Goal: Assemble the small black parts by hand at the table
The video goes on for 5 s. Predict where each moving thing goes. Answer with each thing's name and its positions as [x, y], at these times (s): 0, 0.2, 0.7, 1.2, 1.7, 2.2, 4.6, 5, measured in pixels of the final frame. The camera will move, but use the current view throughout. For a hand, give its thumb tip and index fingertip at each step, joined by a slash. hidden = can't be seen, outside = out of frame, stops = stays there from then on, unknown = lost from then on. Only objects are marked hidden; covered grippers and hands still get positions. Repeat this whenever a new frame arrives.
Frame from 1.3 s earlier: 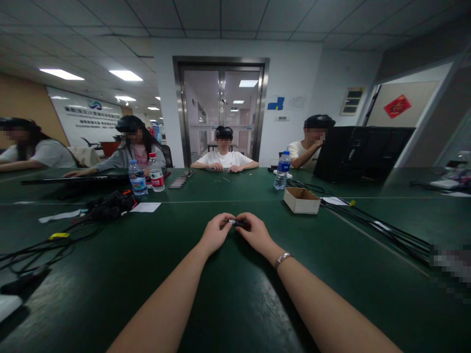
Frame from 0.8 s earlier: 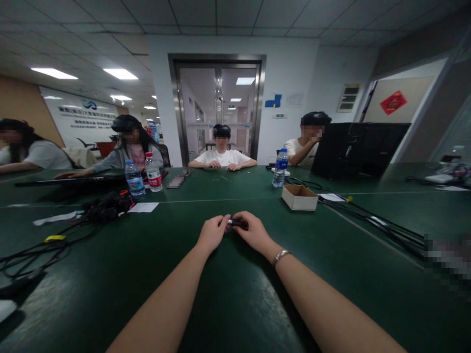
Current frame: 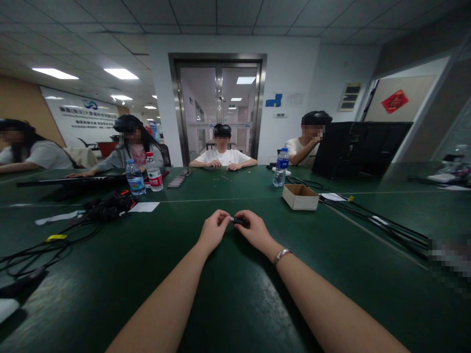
black plug with silver tip: [238, 221] [237, 221] [237, 221] [236, 221] [237, 221] [238, 221] [379, 237] [377, 238]
black plug with silver tip: [24, 285] [24, 285] [24, 285] [24, 285] [24, 285] [24, 285] [227, 230] [223, 231]
left hand: [229, 217]/[230, 218] [230, 214]/[227, 224] [230, 218]/[231, 218] [227, 223]/[229, 210] [229, 220]/[232, 218] [231, 218]/[230, 219] [227, 232]/[230, 227] [225, 234]/[226, 222]
right hand: [238, 226]/[235, 219] [237, 227]/[234, 220] [238, 226]/[235, 219] [238, 226]/[235, 220] [238, 227]/[235, 220] [238, 227]/[234, 220] [368, 232]/[370, 239] [370, 234]/[370, 234]

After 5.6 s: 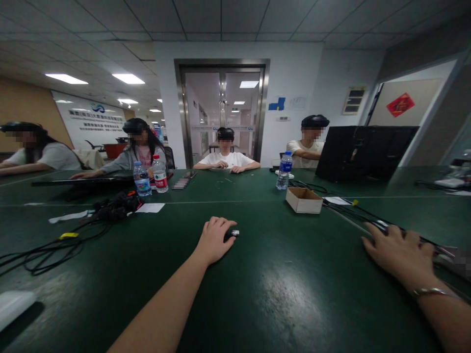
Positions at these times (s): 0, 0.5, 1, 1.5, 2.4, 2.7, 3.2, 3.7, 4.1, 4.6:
black plug with silver tip: [231, 232] [224, 214] [236, 219] [244, 223] [240, 224] stops
left hand: [235, 238]/[238, 224] [225, 212]/[228, 212] [232, 210]/[233, 209] [230, 216]/[230, 214] [232, 216]/[229, 217] [231, 217]/[229, 217] [232, 217]/[230, 219] [232, 216]/[228, 223] [233, 218]/[230, 218] [232, 219]/[229, 212]
right hand: [366, 232]/[367, 224] [244, 226]/[241, 228] [234, 226]/[235, 226] [240, 228]/[237, 222] [237, 229]/[238, 223] stops

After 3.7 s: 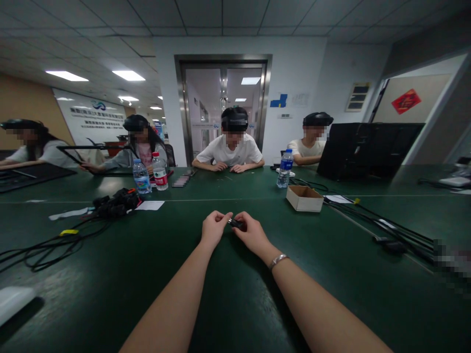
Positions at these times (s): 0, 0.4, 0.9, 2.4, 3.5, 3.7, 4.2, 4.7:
left hand: [231, 214]/[226, 221] [231, 216]/[229, 216] [230, 217]/[228, 210] [230, 215]/[227, 211] [236, 223]/[233, 216] [232, 215]/[231, 225] [230, 213]/[229, 220] [234, 225]/[232, 218]
right hand: [234, 229]/[234, 222] [233, 228]/[234, 222] [233, 227]/[234, 222] [237, 220]/[234, 220] stops

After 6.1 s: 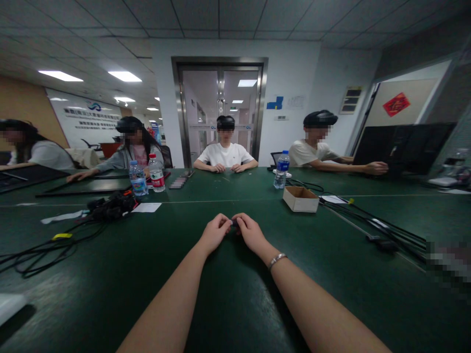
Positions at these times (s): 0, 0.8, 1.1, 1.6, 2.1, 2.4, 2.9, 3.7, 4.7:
right hand: [237, 219]/[232, 221] [236, 223]/[229, 221] [233, 231]/[226, 224] [237, 229]/[232, 222] stops

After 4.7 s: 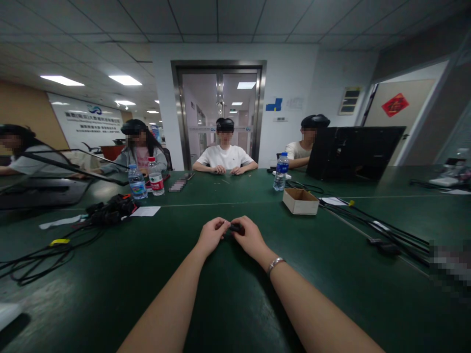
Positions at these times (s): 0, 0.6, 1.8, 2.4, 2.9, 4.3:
left hand: [229, 223]/[230, 225] [230, 227]/[231, 217] [230, 226]/[230, 220] [229, 225]/[228, 216] [230, 226]/[230, 219] [224, 216]/[225, 227]

